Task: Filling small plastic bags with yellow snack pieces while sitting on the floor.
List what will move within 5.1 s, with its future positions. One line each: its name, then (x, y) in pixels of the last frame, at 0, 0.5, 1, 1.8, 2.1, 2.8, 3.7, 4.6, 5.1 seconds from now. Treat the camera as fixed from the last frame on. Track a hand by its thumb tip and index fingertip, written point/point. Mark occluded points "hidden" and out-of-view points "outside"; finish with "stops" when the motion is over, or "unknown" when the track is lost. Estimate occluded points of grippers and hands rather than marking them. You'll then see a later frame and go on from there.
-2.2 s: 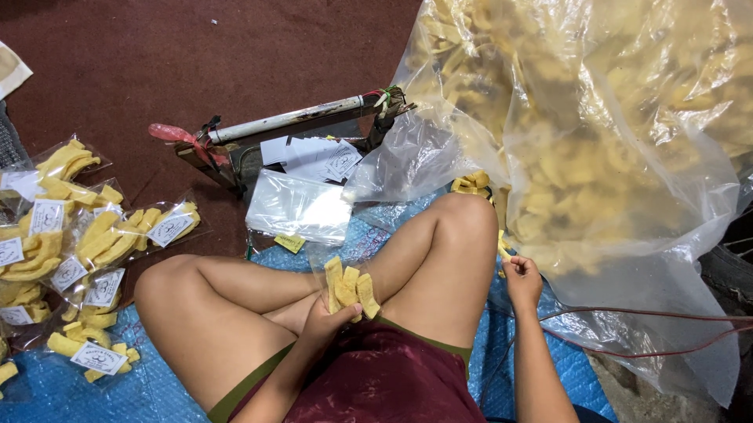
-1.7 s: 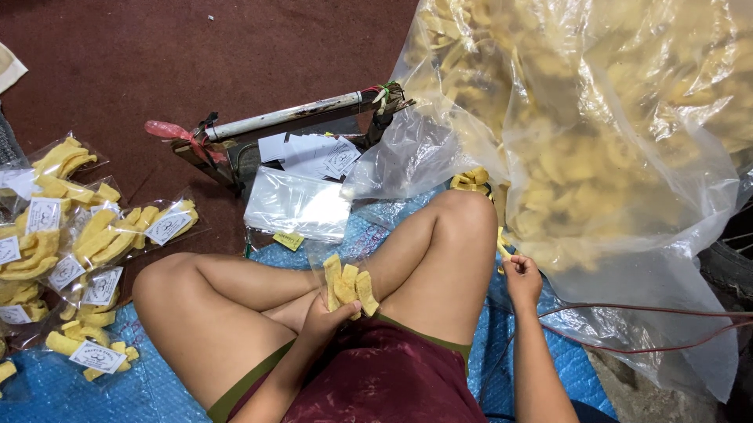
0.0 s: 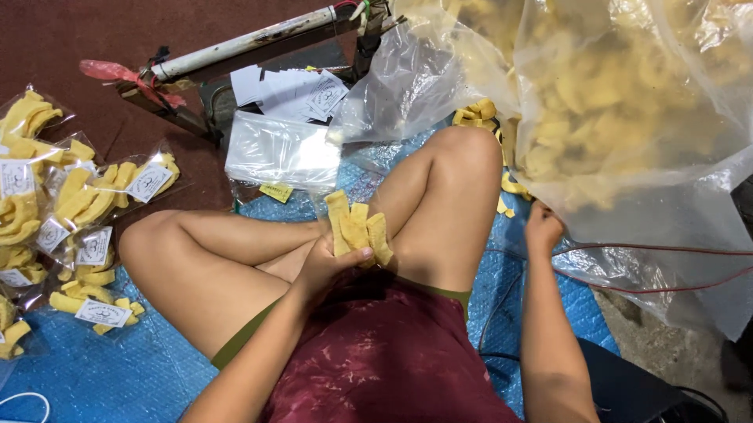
small clear bag of yellow snacks: (355, 228) (344, 224) (345, 226) (341, 228) (347, 226) (343, 230) (336, 226) (389, 236) (321, 233)
yellow snack piece: hidden hidden hidden hidden hidden hidden (546, 221) (467, 219) hidden
large clear sack of yellow snacks: (612, 106) (661, 89) (588, 74) stops
left hand: (379, 251)/(371, 232) (365, 243)/(353, 224) (366, 245)/(354, 226) (362, 244)/(350, 226) (371, 244)/(359, 225) (362, 251)/(354, 230) (355, 246)/(348, 226) (377, 263)/(376, 221) (335, 246)/(325, 223)
right hand: (537, 201)/(538, 208) (582, 190)/(582, 162) (523, 205)/(525, 209) (544, 224)/(547, 237) (495, 222)/(509, 225) (510, 221)/(513, 213) (537, 228)/(540, 223) (471, 228)/(469, 208) (325, 110)/(330, 109)

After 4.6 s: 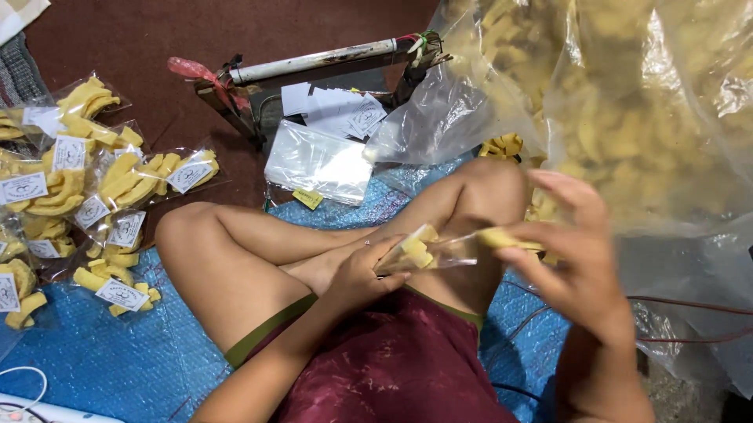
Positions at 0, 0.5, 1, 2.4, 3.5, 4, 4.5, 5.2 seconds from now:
small clear bag of yellow snacks: (418, 250) (347, 242) (317, 221) (320, 219) (383, 219) (374, 210) (371, 235) (366, 220)
white printed paper label: hidden hidden hidden (366, 104) (404, 201) (409, 182) (388, 225) (364, 233)
left hand: (405, 275)/(406, 235) (360, 256)/(352, 233) (334, 232)/(314, 217) (346, 230)/(319, 220) (373, 248)/(366, 206) (365, 236)/(359, 197) (378, 255)/(380, 210) (365, 243)/(343, 192)
right hand: (506, 249)/(506, 230) (369, 129)/(374, 128) (363, 132)/(363, 108) (352, 132)/(354, 131) (410, 160)/(418, 153) (430, 176)/(426, 172) (411, 219)/(413, 221) (400, 198)/(393, 173)

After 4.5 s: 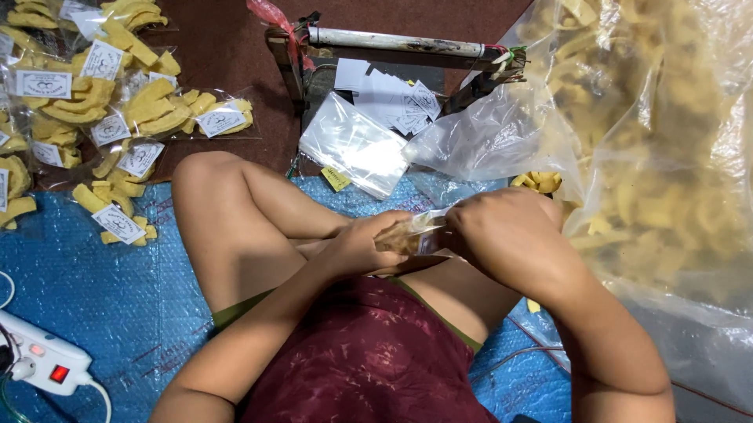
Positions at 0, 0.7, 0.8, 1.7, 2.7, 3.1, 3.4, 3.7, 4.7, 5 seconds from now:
small clear bag of yellow snacks: (406, 236) (406, 220) (410, 217) (407, 264) (403, 275) (396, 294) (402, 254) (405, 272) (422, 216) (426, 209)
white printed paper label: (432, 233) (401, 233) (402, 230) hidden hidden (394, 322) (398, 279) hidden hidden hidden
left hand: (404, 258)/(417, 213) (399, 243)/(391, 186) (403, 247)/(393, 187) (372, 265)/(376, 253) (365, 294)/(384, 285) (355, 329)/(363, 323) (370, 282)/(351, 280) (366, 283)/(377, 263) (374, 205)/(389, 192) (375, 188)/(381, 164)
right hand: (459, 233)/(458, 236) (457, 210)/(457, 182) (449, 212)/(444, 197) (453, 272)/(455, 268) (469, 296)/(469, 293) (491, 332)/(490, 323) (479, 280)/(485, 284) (476, 273)/(489, 275) (501, 211)/(504, 212) (511, 202)/(512, 201)

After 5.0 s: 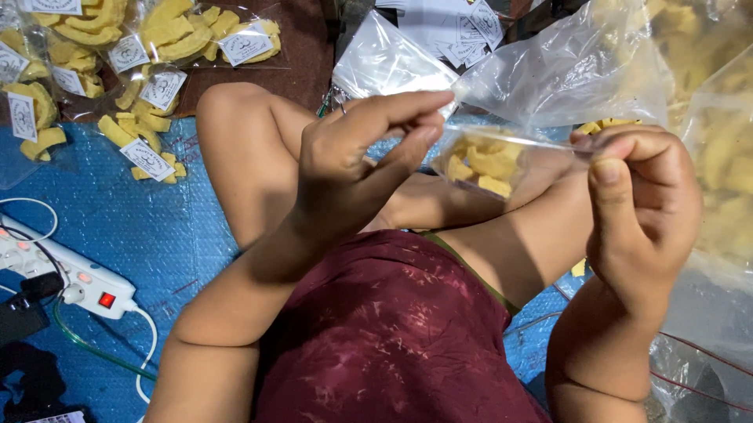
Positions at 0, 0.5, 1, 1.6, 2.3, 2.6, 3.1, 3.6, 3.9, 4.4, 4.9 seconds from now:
small clear bag of yellow snacks: (488, 162) (499, 153) (465, 99) (445, 48) (448, 54) (446, 65) (447, 54) (449, 51) (448, 49) (446, 52) (442, 57)
white printed paper label: hidden (491, 185) (463, 127) (444, 69) (449, 70) (448, 81) (452, 68) (453, 63) (452, 61) (451, 63) (444, 68)
left hand: (434, 133)/(444, 101) (437, 121)/(440, 125) (423, 51)/(428, 61) outside/(420, 5) outside outside outside outside outside outside outside
right hand: (609, 160)/(608, 158) (622, 126)/(624, 127) (575, 65)/(571, 72) (530, 3)/(519, 13) outside outside outside outside outside outside outside

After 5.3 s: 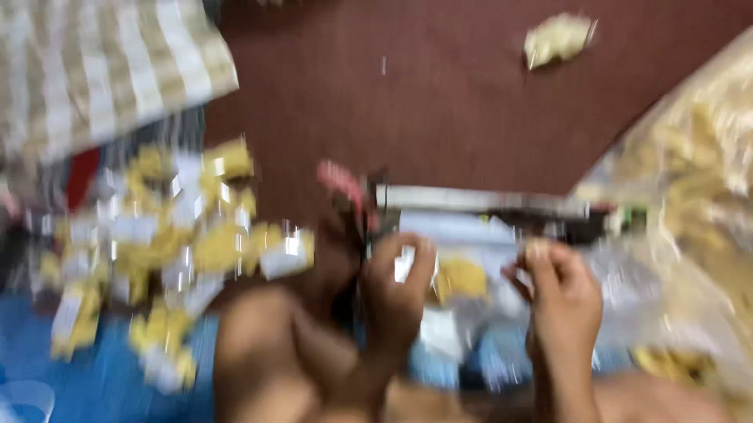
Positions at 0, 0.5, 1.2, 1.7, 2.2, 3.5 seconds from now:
small clear bag of yellow snacks: (460, 280) (489, 353) (462, 382) outside (500, 406) (120, 293)
white printed paper label: hidden hidden (461, 421) (485, 407) (507, 394) (112, 296)
left hand: (431, 249)/(433, 255) (473, 343)/(474, 343) (407, 355)/(419, 365) outside outside/(482, 388) (415, 357)/(405, 333)
right hand: (547, 249)/(541, 252) (502, 339)/(514, 338) outside/(531, 346) outside (521, 404)/(517, 355) (477, 340)/(478, 324)

